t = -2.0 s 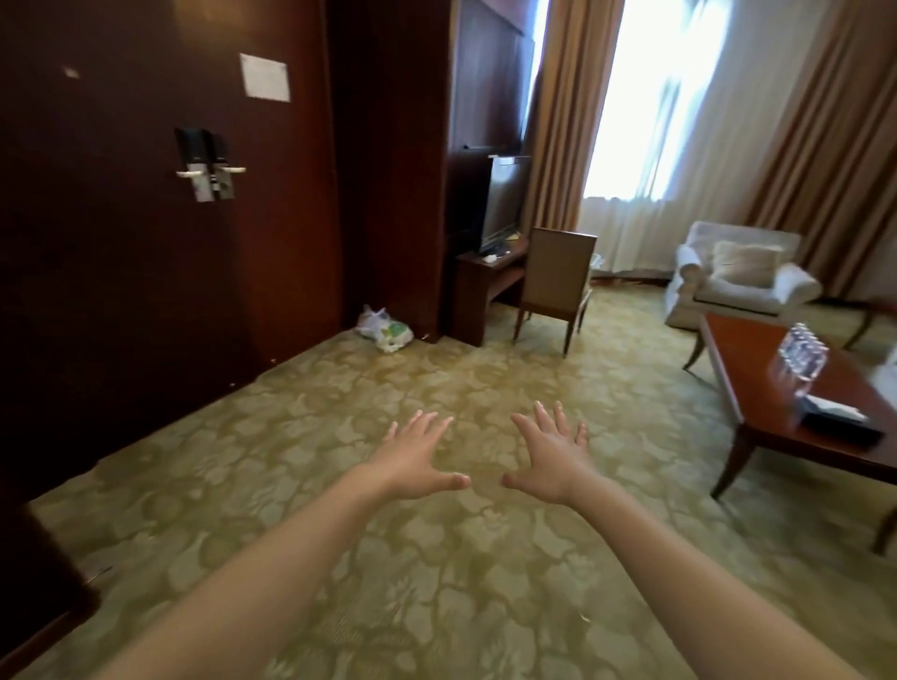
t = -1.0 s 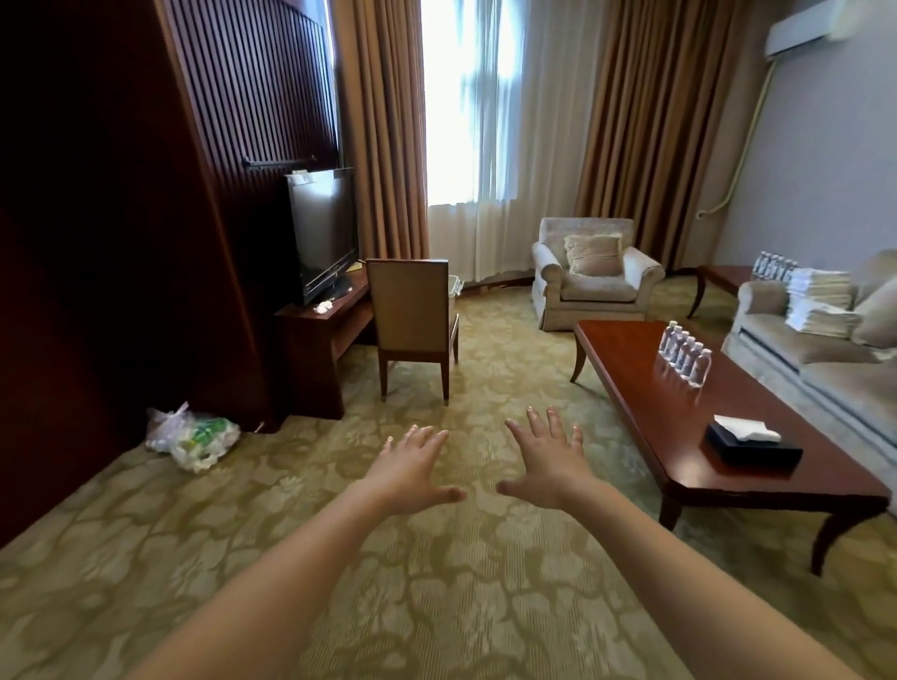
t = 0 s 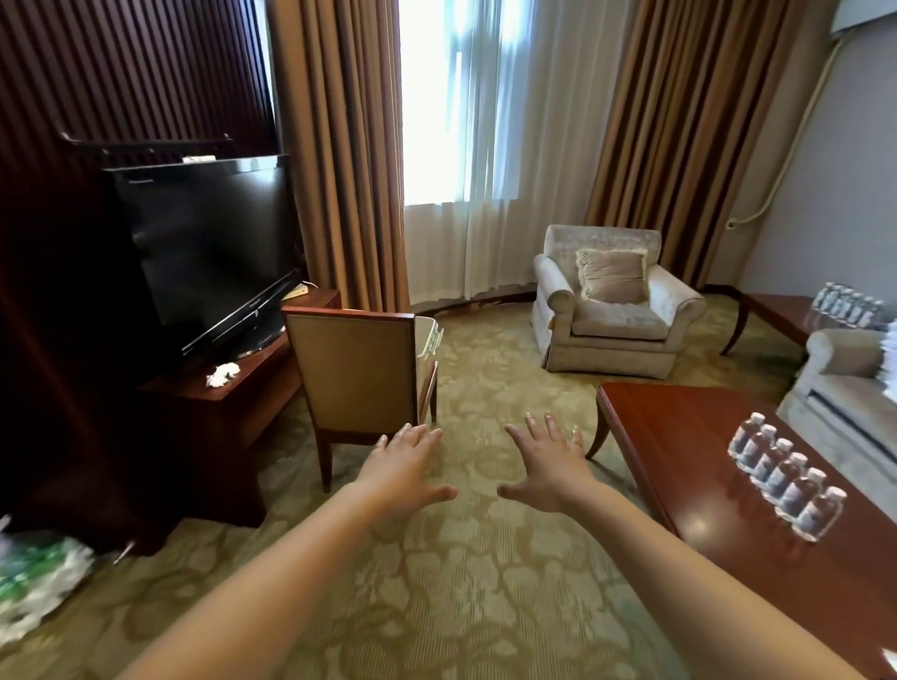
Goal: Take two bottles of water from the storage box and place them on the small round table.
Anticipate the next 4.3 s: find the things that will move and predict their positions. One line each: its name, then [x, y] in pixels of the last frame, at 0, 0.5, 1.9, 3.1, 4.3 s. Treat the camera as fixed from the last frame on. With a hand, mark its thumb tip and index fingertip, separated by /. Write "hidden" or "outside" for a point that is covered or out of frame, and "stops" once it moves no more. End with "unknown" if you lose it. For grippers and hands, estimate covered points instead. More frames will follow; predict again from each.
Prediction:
clear water bottle with white cap: hidden hidden hidden [416, 327] [415, 375]
left hand: [459, 485]/[438, 421] [473, 344]/[456, 314] [431, 287]/[407, 282] [400, 323]/[392, 342] [406, 381]/[409, 397]
right hand: [495, 484]/[508, 416] [488, 344]/[490, 309] [436, 280]/[418, 268] [396, 328]/[375, 335] [410, 372]/[398, 388]

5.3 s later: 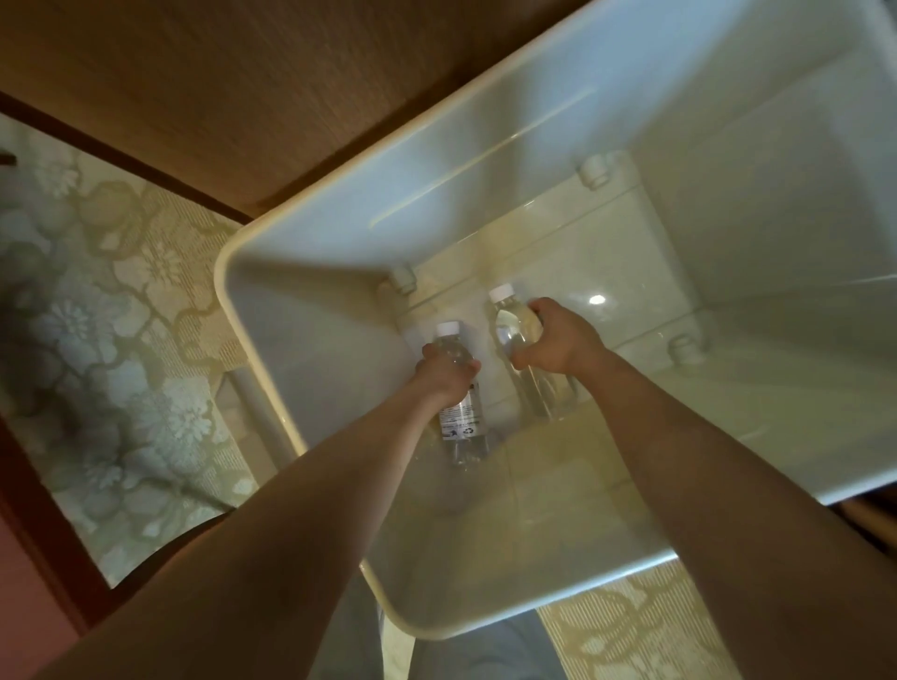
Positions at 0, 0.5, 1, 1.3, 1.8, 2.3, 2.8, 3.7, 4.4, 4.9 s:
clear water bottle with white cap: [458, 400] [470, 378] [296, 557] outside hidden hidden hidden hidden hidden hidden
clear water bottle with white cap: [524, 353] [552, 357] [471, 596] hidden hidden hidden hidden hidden hidden hidden
left hand: [474, 358]/[439, 354] [492, 315]/[451, 316] [300, 411]/[289, 336] outside unknown
right hand: [511, 361]/[523, 317] [536, 341]/[533, 321] [463, 495]/[422, 425] unknown

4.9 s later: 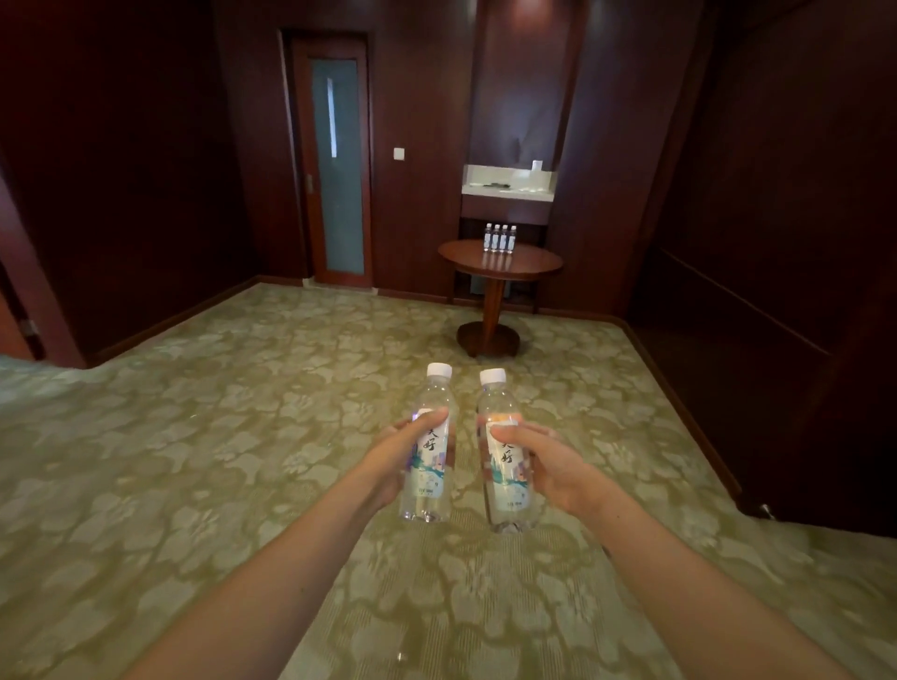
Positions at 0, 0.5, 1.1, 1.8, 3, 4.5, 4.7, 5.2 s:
clear water bottle with white cap: [429, 446] [483, 318] [510, 265] [528, 237] [533, 222] [526, 241] stops
clear water bottle with white cap: [503, 453] [521, 321] [535, 267] [542, 238] [542, 224] [534, 242] stops
left hand: [450, 424]/[447, 433] [495, 305]/[490, 306] [518, 253]/[510, 259] [534, 228]/[528, 231] [536, 220]/[534, 217] [527, 239]/[524, 236] stops
right hand: [485, 443]/[482, 433] [517, 310]/[514, 312] [532, 261]/[532, 262] [541, 234]/[544, 233] [542, 224]/[541, 220] [533, 241]/[533, 239] stops

